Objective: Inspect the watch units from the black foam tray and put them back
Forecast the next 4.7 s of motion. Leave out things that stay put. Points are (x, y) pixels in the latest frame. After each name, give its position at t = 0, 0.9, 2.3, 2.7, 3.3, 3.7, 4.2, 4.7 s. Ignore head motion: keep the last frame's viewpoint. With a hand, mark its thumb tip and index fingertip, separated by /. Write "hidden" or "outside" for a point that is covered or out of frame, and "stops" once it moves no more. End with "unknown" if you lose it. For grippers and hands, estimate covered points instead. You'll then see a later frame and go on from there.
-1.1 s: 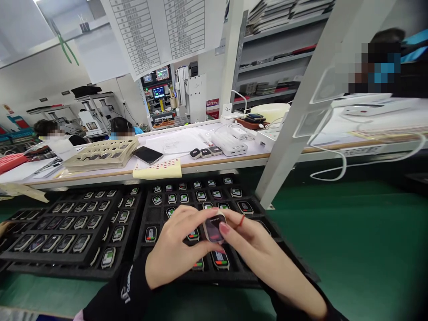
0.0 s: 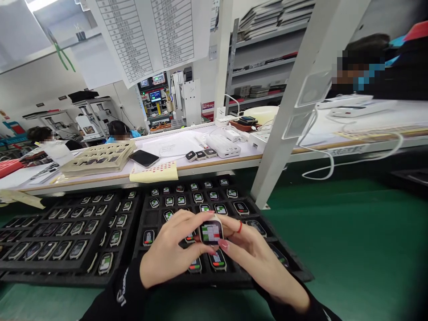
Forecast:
square smartwatch with silver case: (211, 232) (208, 233) (147, 259) stops
square smartwatch with silver case: (169, 216) (169, 216) (169, 216) (169, 216) (169, 216) (169, 216) (172, 213) (181, 210)
square smartwatch with silver case: (221, 210) (221, 210) (221, 210) (221, 210) (221, 210) (221, 210) (220, 210) (206, 205)
left hand: (215, 248)/(216, 214) (209, 244)/(211, 215) (150, 262)/(152, 245) (160, 225)/(158, 219) (168, 211)/(169, 210) (167, 207)/(171, 212) (170, 205)/(172, 207) (185, 212)/(183, 200)
right hand: (218, 234)/(202, 217) (210, 232)/(197, 217) unknown

